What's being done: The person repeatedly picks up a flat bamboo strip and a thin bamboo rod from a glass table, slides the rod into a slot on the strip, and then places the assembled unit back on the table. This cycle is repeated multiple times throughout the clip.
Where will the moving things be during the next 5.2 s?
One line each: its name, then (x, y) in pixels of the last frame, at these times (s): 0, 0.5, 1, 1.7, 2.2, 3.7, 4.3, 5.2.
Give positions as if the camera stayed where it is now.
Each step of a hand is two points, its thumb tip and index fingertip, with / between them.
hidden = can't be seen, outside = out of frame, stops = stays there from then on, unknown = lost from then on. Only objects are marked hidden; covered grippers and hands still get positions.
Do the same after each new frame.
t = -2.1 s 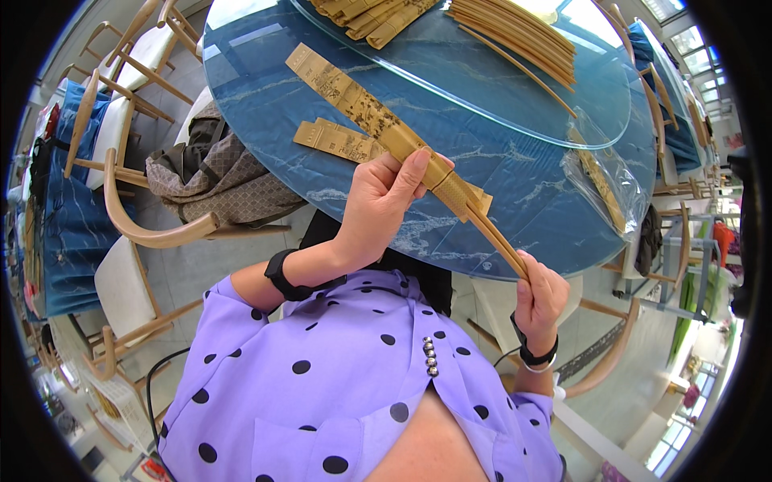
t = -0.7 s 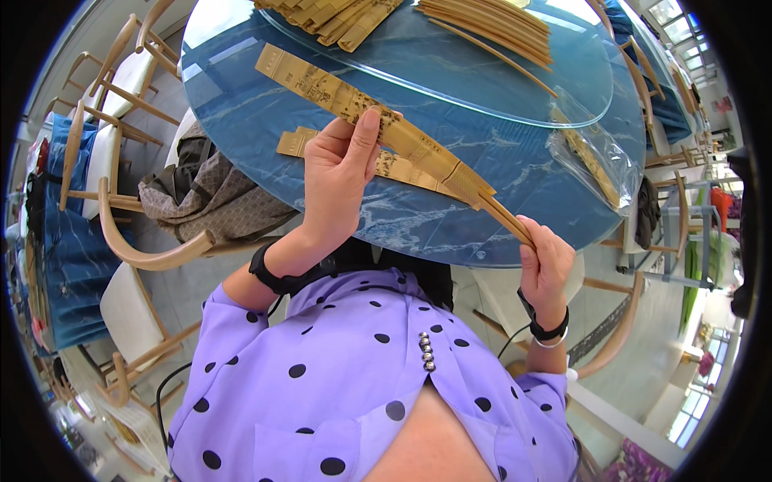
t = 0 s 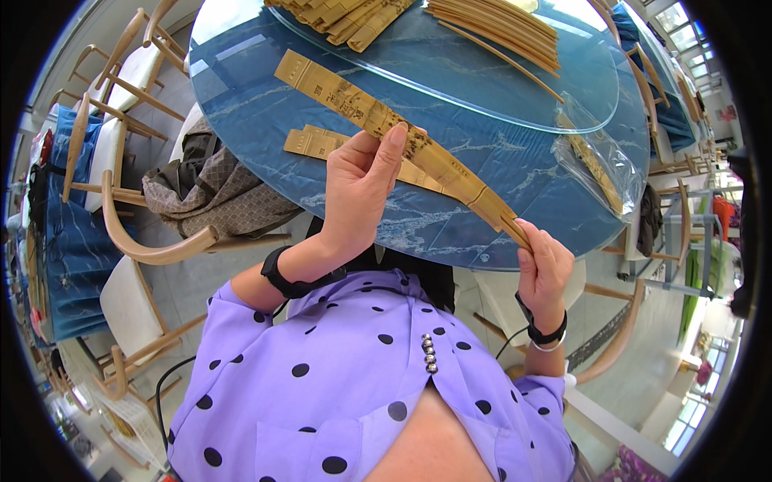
printed tan paper chopstick sleeve: (404, 136) (415, 147) (416, 150) (409, 152) (418, 156) (400, 148) (407, 151) (379, 171)
pair of bamboo chopsticks: (513, 231) (522, 241) (524, 241) (515, 231) (526, 236) (517, 236) (516, 240) (436, 283)
left hand: (394, 127)/(420, 133) (386, 119)/(415, 128) (374, 113)/(408, 125) (355, 115)/(388, 121) (359, 115)/(396, 125) (332, 96)/(374, 109) (349, 103)/(388, 122) (339, 81)/(363, 110)
right hand: (514, 244)/(521, 217) (516, 246)/(523, 220) (514, 245)/(523, 223) (509, 238)/(521, 228) (515, 237)/(524, 229) (507, 240)/(516, 239) (498, 244)/(514, 241) (435, 290)/(462, 279)

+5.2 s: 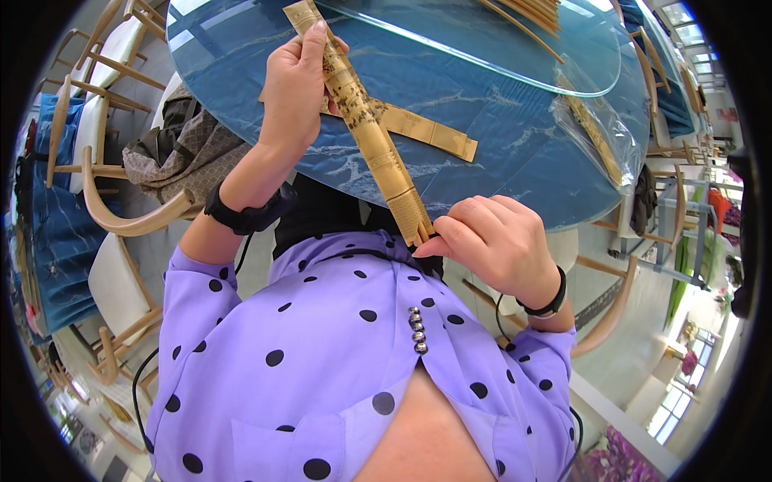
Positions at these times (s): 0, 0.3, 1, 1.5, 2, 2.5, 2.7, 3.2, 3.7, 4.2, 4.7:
printed tan paper chopstick sleeve: (358, 114) (360, 118) (363, 111) (359, 106) (360, 113) outside outside outside hidden hidden hidden
pair of bamboo chopsticks: (423, 241) (409, 255) hidden hidden hidden hidden hidden hidden hidden hidden hidden
pair of bamboo chopsticks: hidden hidden hidden hidden hidden hidden hidden hidden hidden (489, 17) (494, 33)
left hand: (317, 23)/(343, 53) (335, 26)/(357, 58) (355, 22)/(369, 58) (350, 20)/(363, 53) (350, 30)/(364, 65) outside outside outside outside (376, 154)/(378, 117) (398, 139)/(404, 105)
right hand: (422, 249)/(453, 236) (408, 253)/(430, 242) (392, 242)/(414, 234) (399, 241)/(415, 221) (403, 244)/(411, 238) (413, 208)/(437, 187) (440, 171)/(461, 159) (481, 114)/(500, 113) (496, 16)/(505, 5) (489, 21)/(498, 16) (494, 33)/(498, 27)

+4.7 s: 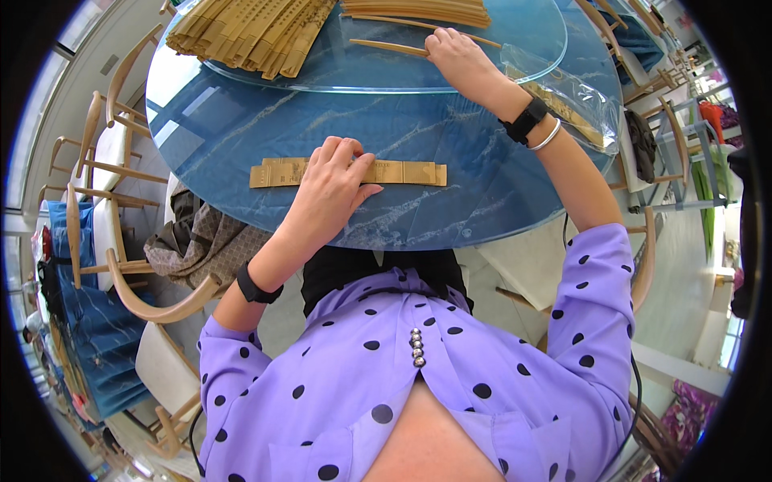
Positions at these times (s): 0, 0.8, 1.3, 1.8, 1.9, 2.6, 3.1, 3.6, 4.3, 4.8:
pair of bamboo chopsticks: (432, 54) (463, 182) (476, 162) (447, 152) (449, 153) (447, 156) (446, 156) (461, 152) (451, 170) (452, 171)
left hand: (376, 187)/(370, 156) (391, 178)/(387, 139) (391, 183)/(390, 159) (386, 185)/(388, 161) (386, 185)/(390, 162) (386, 182)/(390, 160) (392, 179)/(388, 168) (410, 205)/(408, 165) (415, 214)/(415, 178) (415, 204)/(416, 178)
right hand: (432, 54)/(433, 47) (436, 185)/(467, 182) (455, 166)/(465, 169) (432, 169)/(436, 162) (433, 170)/(438, 163) (427, 180)/(432, 161) (426, 175)/(432, 165) (433, 187)/(424, 175) (425, 198)/(419, 189) (427, 195)/(427, 191)

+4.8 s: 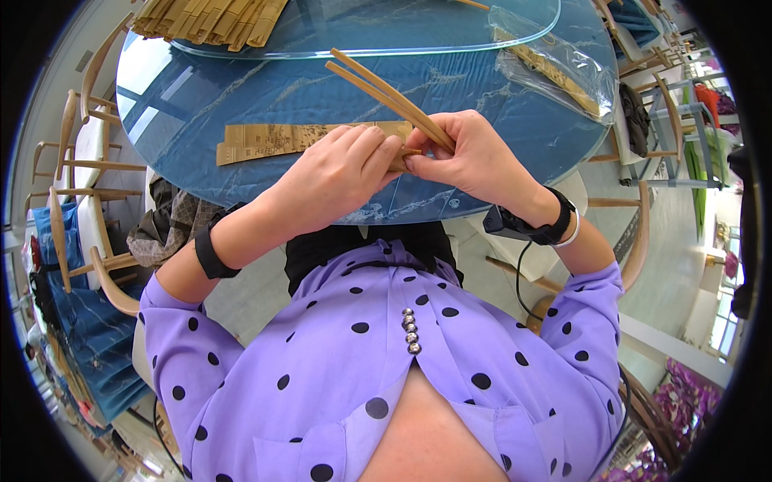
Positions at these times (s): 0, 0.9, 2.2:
printed tan paper chopstick sleeve: (316, 149) (300, 142) (294, 100)
pair of bamboo chopsticks: (437, 136) (509, 148) (433, 153)
left hand: (396, 174)/(396, 145) (376, 159)/(373, 124) (319, 113)/(342, 136)
right hand: (409, 163)/(409, 159) (474, 160)/(494, 135) (409, 162)/(422, 136)

